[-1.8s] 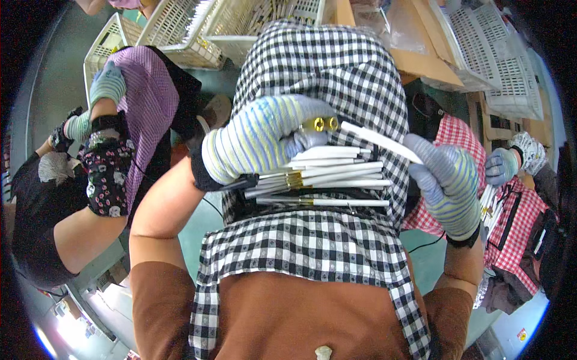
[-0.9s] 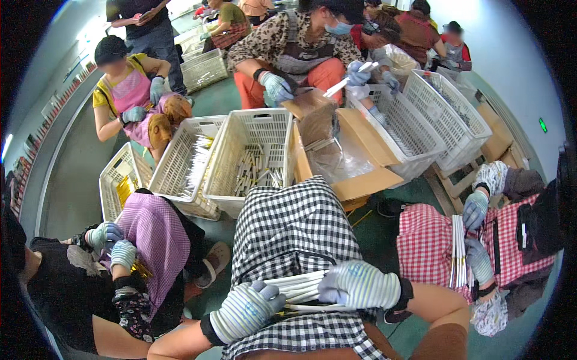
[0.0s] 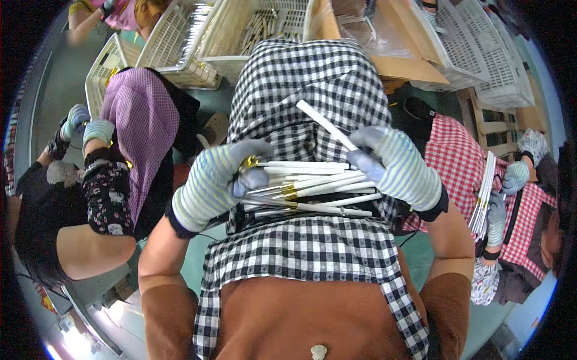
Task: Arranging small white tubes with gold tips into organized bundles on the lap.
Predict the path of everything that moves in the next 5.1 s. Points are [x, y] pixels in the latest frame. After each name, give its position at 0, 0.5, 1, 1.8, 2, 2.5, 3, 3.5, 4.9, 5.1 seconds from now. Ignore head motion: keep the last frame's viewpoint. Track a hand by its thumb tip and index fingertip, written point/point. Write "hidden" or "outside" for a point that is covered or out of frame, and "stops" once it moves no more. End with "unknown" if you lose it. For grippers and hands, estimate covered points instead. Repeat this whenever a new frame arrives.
bundle of white tubes: [305, 167] [305, 167] [305, 167] [305, 167] [305, 167] [305, 167] [305, 167] [305, 167] [288, 176] [299, 141]
clear cap with gold tip: [249, 164] [288, 150] [282, 138] [294, 169] [294, 191] [296, 152] [292, 176] [282, 194] hidden hidden
white tube: [330, 128] [421, 181] [338, 158] [340, 171] [336, 191] [332, 183] [331, 190] [322, 205] hidden hidden
left hand: [266, 173]/[265, 150] [299, 163]/[305, 138] [288, 150]/[288, 130] [291, 178]/[291, 160] [284, 197]/[286, 181] [289, 215]/[295, 190] [279, 200]/[286, 182] [269, 215]/[285, 193] [284, 218]/[297, 202] [283, 217]/[298, 200]
right hand: [352, 156]/[352, 148] [357, 188]/[361, 156] [388, 235]/[343, 175] [372, 177]/[369, 163] [368, 197]/[368, 191] [357, 214]/[345, 190] [351, 202]/[333, 189] [351, 211]/[330, 196] [316, 172]/[293, 148] [326, 145]/[307, 115]

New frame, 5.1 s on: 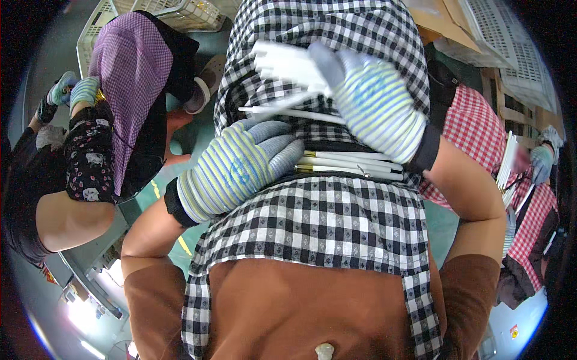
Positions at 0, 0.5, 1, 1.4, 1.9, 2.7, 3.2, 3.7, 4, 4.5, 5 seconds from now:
bundle of white tubes: [302, 67] [285, 101] [288, 73] [373, 53] [307, 107] [324, 113] stops
left hand: [277, 165]/[297, 146] [262, 166]/[291, 130] [260, 172]/[285, 131] [261, 167]/[281, 126] [254, 155]/[270, 125] [217, 50]/[215, 30] [129, 38]/[114, 40] [147, 40]/[122, 43] [293, 86]/[295, 81] [272, 95]/[277, 76] [331, 78]/[321, 50]
right hand: [336, 85]/[315, 47] [320, 116]/[297, 78] [308, 100]/[294, 61] [341, 83]/[342, 43] [333, 121]/[318, 85] [361, 141]/[345, 95] [363, 141]/[349, 96] [362, 142]/[348, 96] [392, 103]/[393, 78] [374, 121]/[367, 95] [373, 121]/[362, 100]

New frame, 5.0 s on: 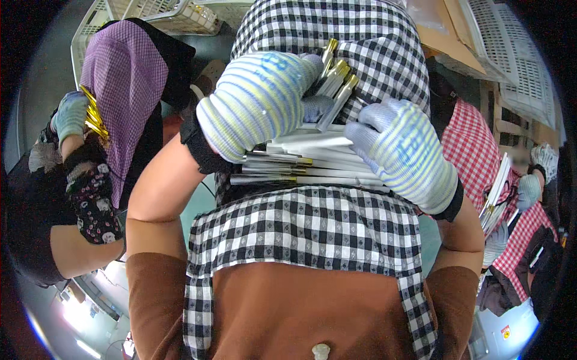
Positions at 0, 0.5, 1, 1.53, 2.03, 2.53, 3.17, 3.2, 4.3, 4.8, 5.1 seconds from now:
clear cap with gold tip: [319, 88] [308, 100] [317, 148] [296, 145] [279, 87] [285, 145] [297, 192] [297, 191] [265, 187] hidden hidden
white tube: hidden [439, 141] [371, 153] [457, 213] [422, 163] [376, 160] [341, 196] [341, 194] [340, 191] hidden hidden
clear cap with gold tip: [326, 58] [326, 58] [326, 58] [326, 58] [326, 58] [326, 58] [326, 58] [326, 58] [333, 50] [312, 135] [316, 167]
white tube: hidden hidden hidden hidden hidden hidden hidden hidden [383, 178] [368, 138] [352, 166]
left hand: [321, 102]/[312, 70] [292, 109]/[305, 85] [273, 150]/[313, 125] [290, 175]/[290, 131] [270, 105]/[280, 83] [289, 165]/[294, 125] [293, 202]/[286, 182] [291, 200]/[283, 181] [315, 70]/[323, 42] [283, 145]/[315, 115] [304, 175]/[316, 154]
right hand: [362, 148]/[353, 127] [442, 159]/[425, 129] [394, 163]/[377, 136] [410, 200]/[413, 166] [433, 247]/[401, 184] [414, 176]/[399, 149] [360, 198]/[348, 185] [357, 198]/[346, 185] [389, 169]/[372, 154] [395, 155]/[376, 124] [379, 179]/[356, 155]

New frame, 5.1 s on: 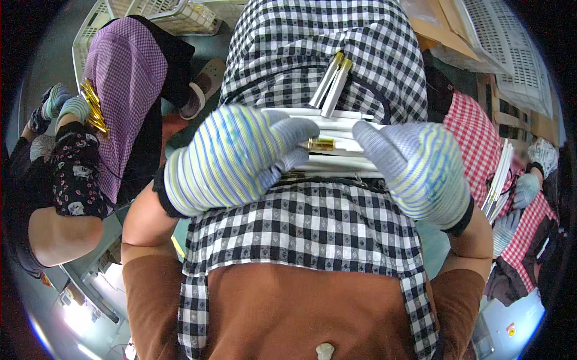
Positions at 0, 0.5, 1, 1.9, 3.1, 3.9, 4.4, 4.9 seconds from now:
clear cap with gold tip: [314, 143] [279, 165] hidden hidden hidden hidden hidden hidden
white tube: [351, 145] [334, 172] hidden hidden hidden hidden hidden hidden
clear cap with gold tip: [326, 79] [326, 79] [337, 69] [307, 71] [297, 168] hidden hidden hidden
white tube: hidden hidden hidden [391, 99] [347, 164] [330, 169] hidden hidden
left hand: [301, 151]/[313, 131] [266, 177]/[277, 147] [331, 92]/[322, 57] [322, 90]/[334, 70] [278, 160]/[303, 147] [250, 171]/[269, 145] unknown
right hand: [380, 158]/[354, 130] [362, 143]/[355, 127] [368, 135]/[367, 113] [426, 132]/[435, 111] [374, 182]/[375, 168] [367, 165]/[374, 144] [350, 87]/[336, 64] [349, 89]/[330, 65]

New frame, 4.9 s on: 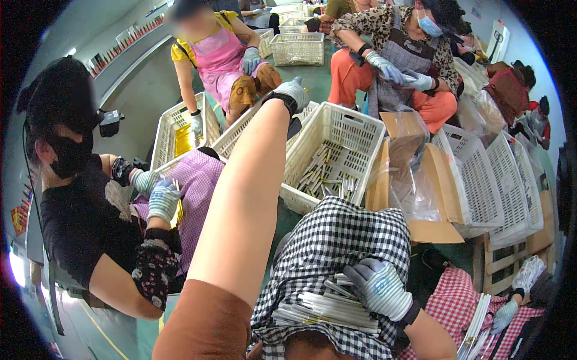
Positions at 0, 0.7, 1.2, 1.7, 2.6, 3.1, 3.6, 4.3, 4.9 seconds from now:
clear cap with gold tip: hidden hidden hidden hidden hidden hidden hidden [328, 172] [323, 230]
left hand: [299, 103]/[297, 87] [297, 102]/[302, 99] [300, 166]/[300, 164] [292, 190]/[289, 189] [298, 187]/[295, 185] [313, 111]/[312, 108] [311, 114]/[309, 109] [319, 170]/[321, 173] [327, 242]/[333, 226]
right hand: [355, 286]/[347, 270] [355, 287]/[347, 270] [355, 287]/[347, 270] [355, 286]/[348, 271] [356, 284]/[348, 271] [357, 286]/[348, 271] [357, 284]/[348, 271] [356, 284]/[351, 270] [365, 275]/[365, 264]

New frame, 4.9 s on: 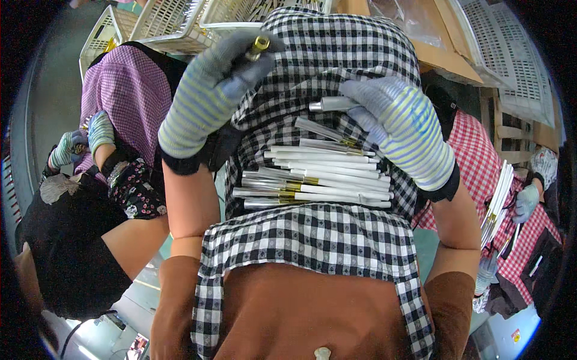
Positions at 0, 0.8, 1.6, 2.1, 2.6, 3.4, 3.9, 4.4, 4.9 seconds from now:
clear cap with gold tip: [257, 49] [265, 124] [312, 194] [290, 206] hidden hidden hidden hidden hidden
white tube: hidden [318, 165] [335, 193] [336, 204] hidden hidden hidden hidden hidden
clear cap with gold tip: [325, 131] [325, 131] [325, 131] [325, 131] [333, 130] [307, 133] [313, 199] [286, 203] [272, 206]
white tube: hidden hidden hidden hidden hidden [380, 152] [362, 205] [335, 210] [335, 210]
left hand: [270, 66]/[275, 41] [272, 138]/[274, 113] [307, 208]/[313, 186] [276, 213]/[286, 194] [318, 137]/[319, 121] [290, 138]/[307, 122] [299, 206]/[304, 185] [279, 206]/[277, 182] [313, 105]/[317, 82]
right hand: [353, 109]/[350, 90] [338, 174]/[341, 164] [354, 203]/[344, 185] [357, 170]/[361, 155] [362, 176]/[364, 160] [413, 167]/[411, 141] [384, 209]/[384, 191] [363, 185]/[364, 172] [348, 161]/[343, 142]

